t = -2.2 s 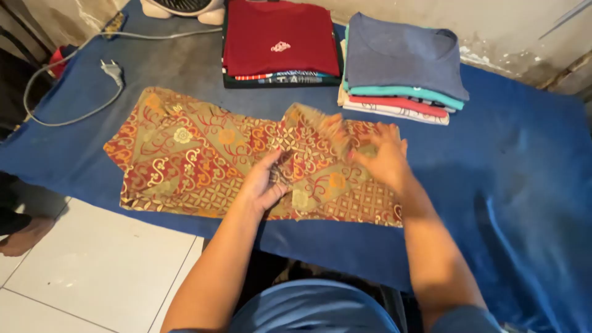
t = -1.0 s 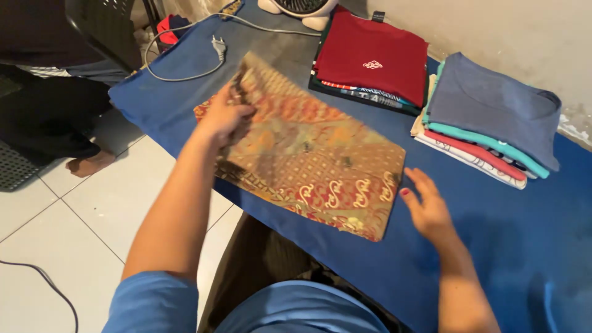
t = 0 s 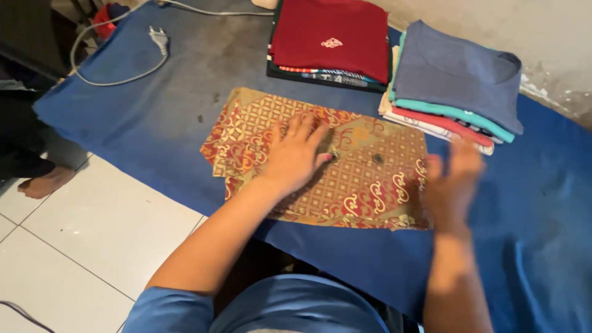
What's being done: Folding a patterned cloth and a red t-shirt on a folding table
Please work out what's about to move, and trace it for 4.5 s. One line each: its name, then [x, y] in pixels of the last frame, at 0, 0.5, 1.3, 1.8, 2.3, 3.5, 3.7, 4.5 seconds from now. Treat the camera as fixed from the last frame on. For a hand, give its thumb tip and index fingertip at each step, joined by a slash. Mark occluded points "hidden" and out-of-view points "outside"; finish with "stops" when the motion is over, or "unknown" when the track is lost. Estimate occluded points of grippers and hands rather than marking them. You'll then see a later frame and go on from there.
left hand: [330, 155]/[325, 125] [331, 175]/[327, 137] [260, 165]/[258, 143] [244, 149]/[241, 135] [251, 144]/[245, 130] [262, 122]/[256, 98] [322, 117]/[323, 90] [289, 116]/[269, 96]
right hand: [435, 158]/[454, 141] [359, 184]/[356, 154] [355, 182]/[356, 155] [355, 182]/[356, 154] [355, 182]/[356, 154] [355, 181]/[361, 147] [380, 141]/[407, 109] [433, 128]/[423, 113]

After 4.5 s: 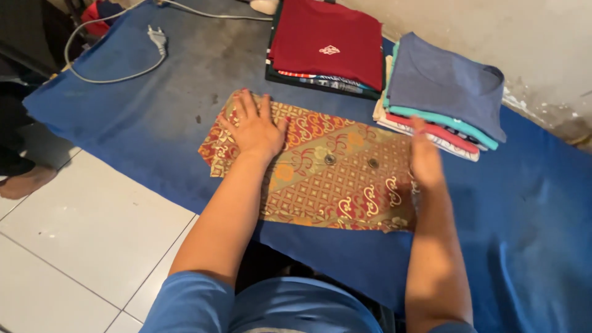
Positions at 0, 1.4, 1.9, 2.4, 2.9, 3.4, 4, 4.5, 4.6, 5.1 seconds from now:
left hand: [285, 118]/[266, 99] [322, 165]/[318, 141] [329, 163]/[324, 134] [321, 125]/[313, 114] [272, 107]/[255, 91] [316, 81]/[306, 54] [340, 128]/[334, 117] [282, 110]/[275, 96] [277, 108]/[269, 94] [267, 87]/[253, 63]
right hand: [423, 133]/[413, 119] [397, 187]/[415, 160] [430, 173]/[431, 156] [383, 152]/[391, 133] [383, 149]/[400, 137] [383, 149]/[404, 135] stops

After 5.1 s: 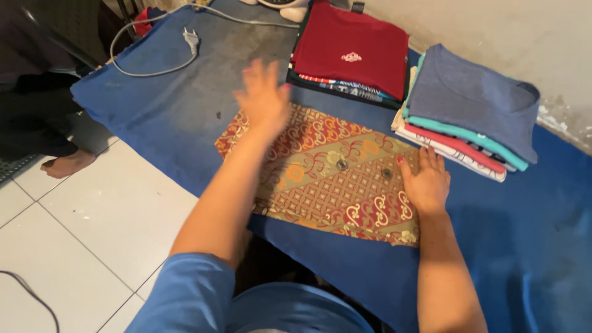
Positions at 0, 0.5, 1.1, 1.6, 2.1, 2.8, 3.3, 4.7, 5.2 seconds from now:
brown and red patterned batik cloth: [322, 173] [319, 170] [327, 171] [325, 171] [325, 171] [330, 174] [287, 163] [278, 163] [282, 161]
left hand: [286, 87]/[275, 63] [333, 121]/[345, 111] [345, 110]/[358, 106] [343, 105]/[355, 101] [331, 145]/[344, 140] [317, 159]/[334, 153] [237, 116]/[274, 116] [291, 138]/[288, 119] [284, 135]/[276, 113]
right hand: [402, 161]/[424, 148] [401, 158]/[421, 149] [429, 173]/[439, 177] [428, 185]/[436, 186] [430, 197]/[431, 199] [442, 187]/[449, 181] [290, 108]/[302, 93] [282, 173]/[292, 142] [304, 151]/[320, 122]

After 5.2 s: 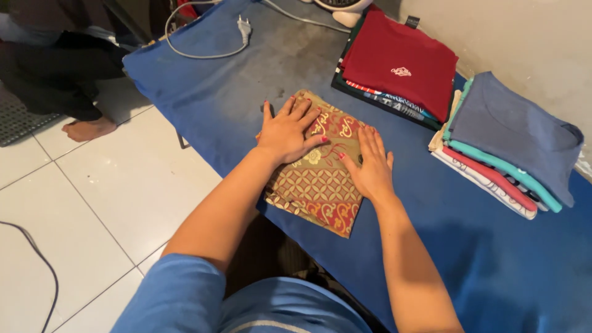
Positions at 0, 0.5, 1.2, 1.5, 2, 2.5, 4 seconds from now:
brown and red patterned batik cloth: [316, 162] [317, 162] [318, 156] [321, 157] [316, 160] [315, 161] [333, 129]
left hand: [325, 137]/[318, 113] [308, 120]/[308, 106] [306, 153]/[310, 132] [302, 148]/[302, 126] [345, 124]/[346, 104] [333, 126]/[330, 110] [287, 116]/[328, 128]
right hand: [340, 155]/[359, 129] [342, 161]/[373, 133] [298, 216]/[306, 173] [322, 235]/[325, 195] [347, 135]/[361, 106] [335, 142]/[350, 122] [363, 197]/[371, 163]

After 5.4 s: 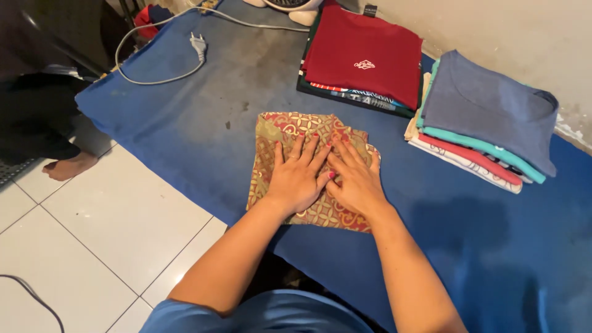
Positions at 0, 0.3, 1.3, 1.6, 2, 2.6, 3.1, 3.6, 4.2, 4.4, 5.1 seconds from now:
left hand: [330, 175]/[327, 150] [338, 181]/[330, 150] [336, 182]/[328, 158] [331, 178]/[324, 158] [327, 181]/[325, 159] [337, 187]/[329, 157] [336, 184]/[331, 155] [331, 179]/[331, 156] [270, 170]/[275, 143] [289, 198]/[291, 171] [268, 186]/[268, 166]
right hand: [328, 183]/[326, 153] [360, 137]/[354, 111] [295, 120]/[297, 94] [259, 154]/[248, 133] [285, 119]/[284, 97] [327, 153]/[327, 131] [381, 137]/[385, 122] [332, 201]/[339, 169] [352, 191]/[362, 155] [310, 224]/[310, 185] [313, 223]/[312, 184]

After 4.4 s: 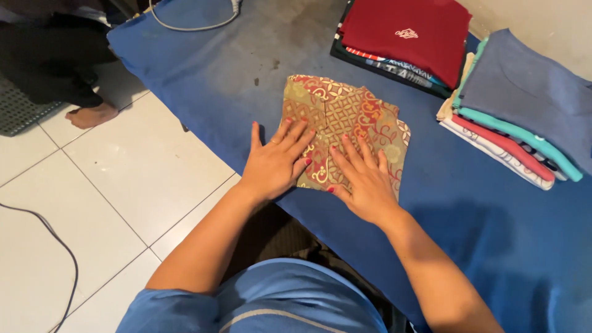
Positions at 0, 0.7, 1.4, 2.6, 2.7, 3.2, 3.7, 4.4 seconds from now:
brown and red patterned batik cloth: [340, 139] [342, 137] [341, 139] [338, 143] [339, 142] [339, 144] [336, 148] [415, 129]
left hand: [309, 161]/[314, 134] [290, 146]/[292, 125] [327, 139]/[331, 110] [368, 146]/[371, 119] [369, 145]/[371, 117] [289, 137]/[272, 138] [301, 141]/[270, 107] [369, 116]/[371, 89]
right hand: [327, 190]/[331, 152] [330, 189]/[334, 150] [330, 189]/[335, 153] [372, 156]/[381, 126] [376, 153]/[388, 124] [398, 163]/[409, 161] [381, 160]/[406, 148] [478, 158]/[478, 128]

